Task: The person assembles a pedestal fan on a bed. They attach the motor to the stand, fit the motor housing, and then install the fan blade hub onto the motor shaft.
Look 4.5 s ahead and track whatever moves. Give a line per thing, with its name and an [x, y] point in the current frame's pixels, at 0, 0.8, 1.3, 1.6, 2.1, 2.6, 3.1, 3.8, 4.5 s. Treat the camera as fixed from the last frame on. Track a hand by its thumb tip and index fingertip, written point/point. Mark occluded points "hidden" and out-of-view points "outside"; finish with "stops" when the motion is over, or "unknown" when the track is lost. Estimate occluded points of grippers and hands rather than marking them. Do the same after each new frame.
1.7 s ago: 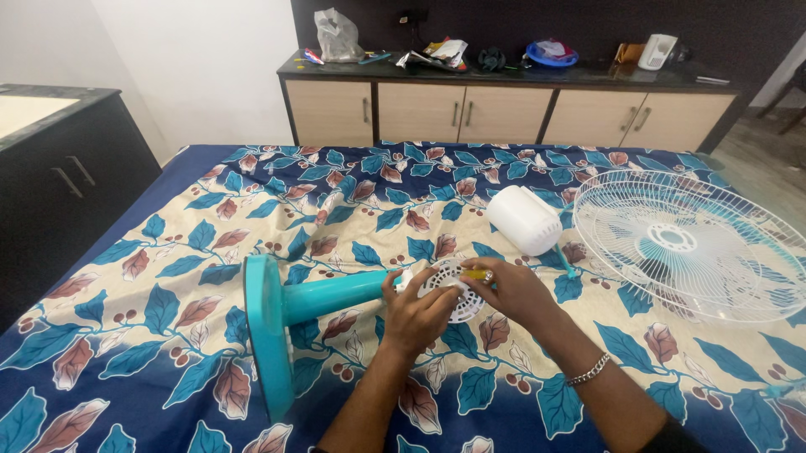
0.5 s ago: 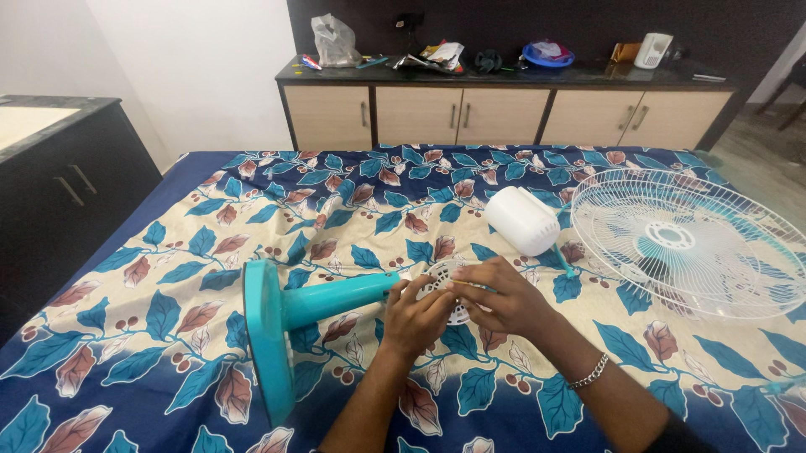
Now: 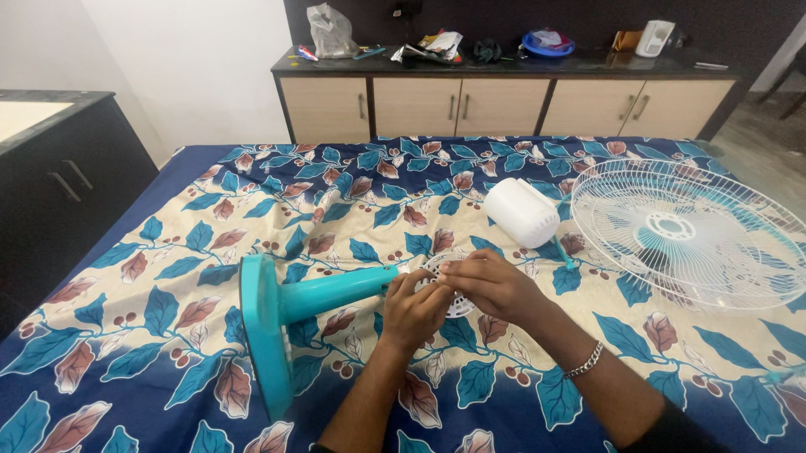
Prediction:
right hand: [456, 293]/[445, 282] [458, 293]/[449, 276] [455, 290]/[447, 272] [465, 285]/[453, 269] [457, 291]/[446, 273] [456, 285]/[443, 270] [457, 292]/[447, 277] [459, 285]/[448, 269] [465, 277]/[456, 259]

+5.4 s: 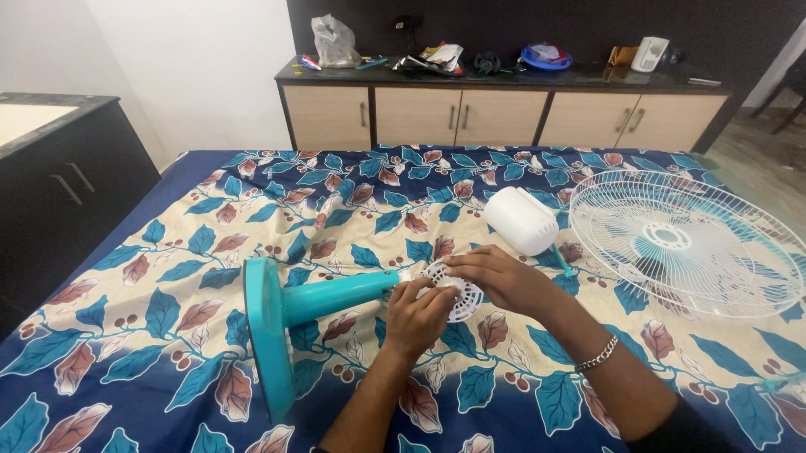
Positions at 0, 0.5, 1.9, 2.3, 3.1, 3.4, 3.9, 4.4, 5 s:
yellow-handled screwdriver: hidden hidden hidden [469, 267] [473, 307] [466, 297] [471, 284] [538, 274] [544, 289]
left hand: [453, 295]/[454, 290] [450, 295]/[452, 289] [447, 297]/[449, 291] [449, 296]/[453, 290] [456, 323]/[438, 261] [446, 320]/[428, 257] [445, 308]/[432, 260] [444, 314]/[434, 272] [443, 311]/[428, 274]
right hand: [468, 285]/[451, 271] [460, 287]/[456, 273] [452, 288]/[460, 278] [462, 274]/[473, 254] [461, 314]/[455, 299] [460, 300]/[454, 287] [454, 286]/[448, 271] [512, 269]/[518, 268] [525, 293]/[529, 285]

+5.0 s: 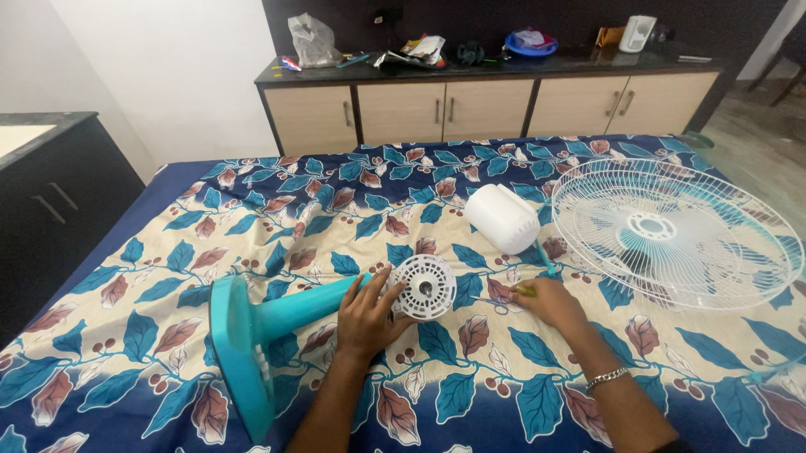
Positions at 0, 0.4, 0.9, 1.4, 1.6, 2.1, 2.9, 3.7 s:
yellow-handled screwdriver: [520, 291] [507, 283] [497, 272] [451, 294] [469, 285] [474, 290] [468, 333] [465, 333]
right hand: [501, 297]/[506, 287] [502, 302]/[501, 280] [485, 290]/[491, 281] [439, 303]/[449, 287] [452, 287]/[456, 284] [454, 286]/[456, 290] [455, 291]/[440, 297] [455, 293]/[444, 297]

